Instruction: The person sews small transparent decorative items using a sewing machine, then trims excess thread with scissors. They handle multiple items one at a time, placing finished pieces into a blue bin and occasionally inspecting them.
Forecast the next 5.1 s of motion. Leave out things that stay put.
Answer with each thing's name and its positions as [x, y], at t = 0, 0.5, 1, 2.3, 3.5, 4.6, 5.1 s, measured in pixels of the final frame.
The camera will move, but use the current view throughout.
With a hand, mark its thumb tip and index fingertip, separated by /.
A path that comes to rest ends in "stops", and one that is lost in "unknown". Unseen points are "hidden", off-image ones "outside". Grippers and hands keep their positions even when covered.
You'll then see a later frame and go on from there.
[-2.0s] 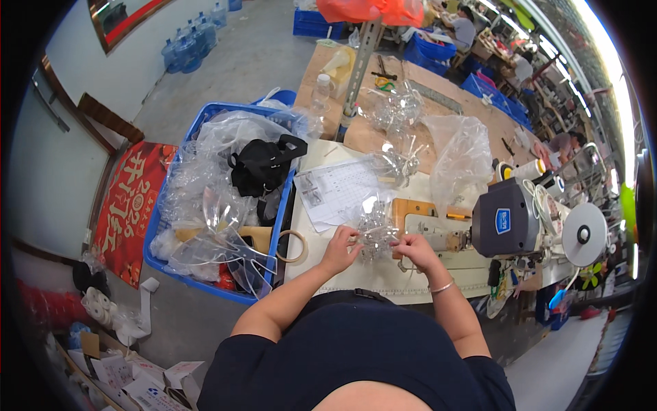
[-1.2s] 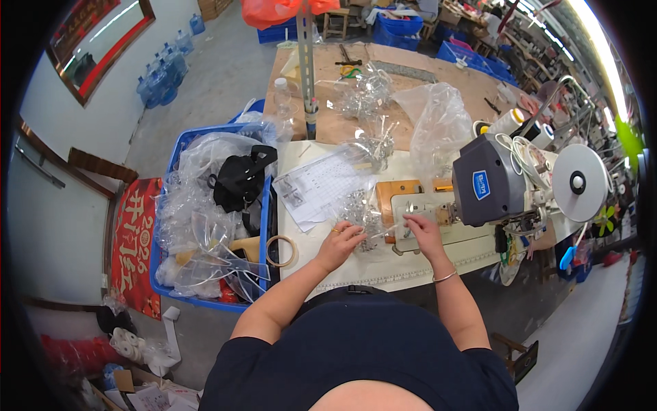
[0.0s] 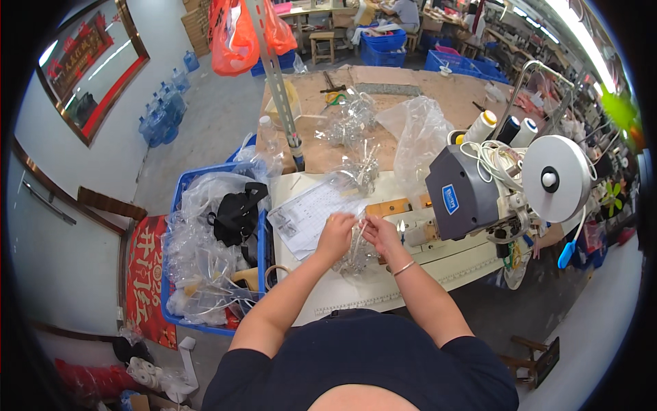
left hand: [353, 228]/[358, 219] [362, 211]/[359, 211] [365, 221]/[363, 221] [334, 220]/[333, 223] [345, 231]/[343, 230] [348, 234]/[344, 231] [342, 225]/[346, 226]
right hand: [370, 217]/[366, 217] [358, 233]/[367, 222] [364, 230]/[362, 229] [363, 223]/[363, 222] [352, 229]/[352, 229] [347, 214]/[344, 212] [347, 225]/[346, 223]

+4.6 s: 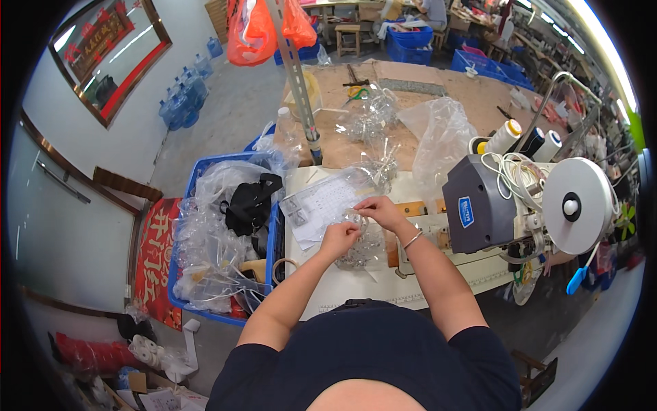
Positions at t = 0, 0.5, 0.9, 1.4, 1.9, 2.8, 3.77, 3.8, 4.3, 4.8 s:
tied bundle of clear plastic pieces: [360, 245] [353, 246] [355, 234] [350, 233] [344, 243] [340, 232] [341, 232] [340, 233] [339, 239] [349, 241]
left hand: [359, 233]/[356, 230] [354, 224]/[358, 225] [341, 252]/[335, 253] [339, 244]/[337, 248] [352, 227]/[359, 229] [350, 236]/[359, 231] [340, 235]/[339, 224] [340, 235]/[340, 226] [326, 236]/[325, 227] [349, 268]/[326, 250]
right hand: [360, 213]/[357, 211] [359, 224]/[358, 222] [372, 210]/[375, 207] [367, 193]/[366, 196] [348, 230]/[346, 226] [351, 235]/[350, 232] [346, 235]/[346, 233] [346, 235]/[346, 234] [384, 246]/[387, 242] [407, 257]/[418, 250]

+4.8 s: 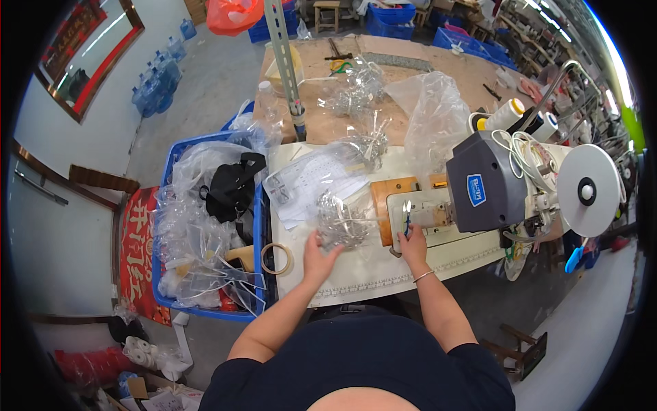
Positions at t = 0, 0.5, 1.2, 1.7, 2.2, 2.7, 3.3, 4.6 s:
tied bundle of clear plastic pieces: [340, 221] [356, 228] [360, 254] [346, 248] stops
roll of masking tape: [275, 259] [275, 259] [275, 259] [275, 259] [270, 252] [365, 313] [379, 313] [297, 289]
left hand: [342, 250]/[316, 231] [362, 244]/[341, 216] [359, 268]/[369, 221] [371, 296]/[352, 290] [277, 253]/[275, 250] [373, 319]/[373, 315] [392, 310]/[392, 305] [378, 267]/[383, 258]
right hand: [399, 235]/[410, 228] [404, 252]/[411, 238] [438, 259]/[440, 258] [431, 268]/[431, 266] [386, 299]/[388, 296] [381, 312]/[379, 307] [400, 307]/[398, 302] [420, 269]/[421, 267]

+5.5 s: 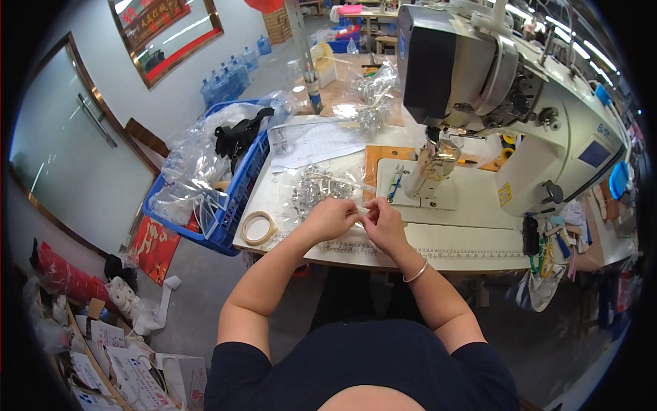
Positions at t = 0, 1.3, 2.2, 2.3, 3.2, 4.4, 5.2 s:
tied bundle of clear plastic pieces: [320, 191] [320, 191] [320, 191] [320, 191] [320, 191] [334, 199] [357, 43]
yellow pen: [467, 161] hidden [388, 229] [386, 228] [384, 233] [463, 253] [454, 251]
small strip of masking tape: [361, 214] [364, 226] [358, 236] [358, 236] [358, 236] [358, 236] hidden
left hand: [356, 217]/[353, 214] [362, 225]/[360, 223] [361, 240]/[358, 236] [361, 241]/[358, 235] [362, 241]/[358, 236] [322, 229]/[328, 177] [357, 63]/[338, 37]
right hand: [360, 218]/[371, 208] [467, 164]/[466, 158] [370, 223]/[379, 232] [367, 223]/[377, 232] [369, 226]/[379, 234] [457, 240]/[461, 239] [449, 239]/[453, 238]

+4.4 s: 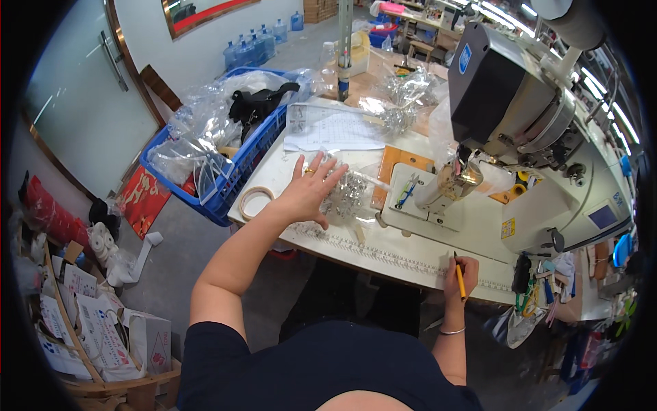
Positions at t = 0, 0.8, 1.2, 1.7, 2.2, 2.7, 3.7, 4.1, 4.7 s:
tied bundle of clear plastic pieces: [343, 192] [403, 42] [398, 82] stops
yellow pen: [460, 277] [452, 273] [447, 274] [459, 240] stops
handful of small clear and metal zipper pulls: hidden hidden hidden hidden hidden hidden [429, 248] [398, 233] [364, 194]
left hand: [324, 220]/[344, 169] [400, 62]/[387, 32] [398, 196]/[404, 176] [380, 195]/[380, 179] [397, 197]/[393, 186] [401, 199]/[397, 186] [423, 228]/[428, 217] [384, 214]/[403, 215] [346, 175]/[366, 176]
right hand: [454, 261]/[457, 262] [446, 259]/[450, 259] [448, 268]/[453, 256] [463, 179]/[467, 174] [454, 167]/[458, 164] [475, 163]/[477, 160] [424, 251]/[434, 245] [389, 243]/[407, 223] [442, 162]/[452, 166]

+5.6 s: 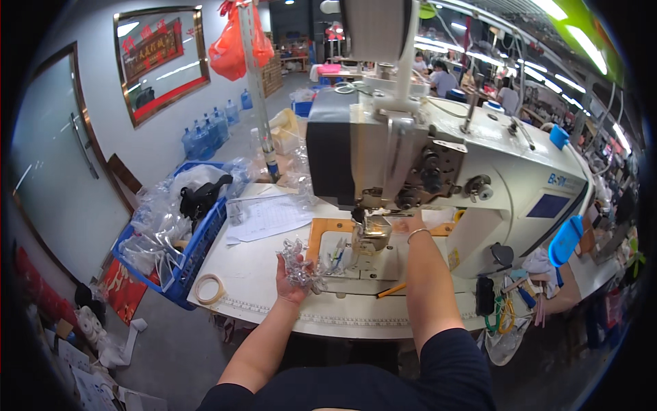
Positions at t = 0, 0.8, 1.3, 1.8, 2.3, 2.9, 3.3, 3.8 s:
handful of small clear and metal zipper pulls: [299, 267] [289, 272] [257, 274] [265, 287] [434, 263] [419, 269] stops
small clump of clear and metal zipper pulls: hidden [312, 288] [295, 312] [295, 312] hidden hidden hidden hidden
clear plastic panels with white edging: [159, 257] [159, 257] [159, 257] [159, 257] [159, 257] [154, 257] [136, 247] [154, 247]
left hand: [275, 254]/[295, 251] [269, 263]/[288, 258] [243, 271]/[256, 258] [245, 280]/[259, 264] [426, 290]/[429, 262] [176, 250]/[168, 258] [154, 235]/[157, 239] [172, 246]/[172, 251]
right hand: [395, 215]/[402, 213] [330, 285]/[335, 266] [329, 299]/[320, 286] [310, 304]/[305, 297] [450, 279]/[449, 256] [410, 306]/[412, 297] [369, 312]/[367, 305] [366, 312]/[365, 306]

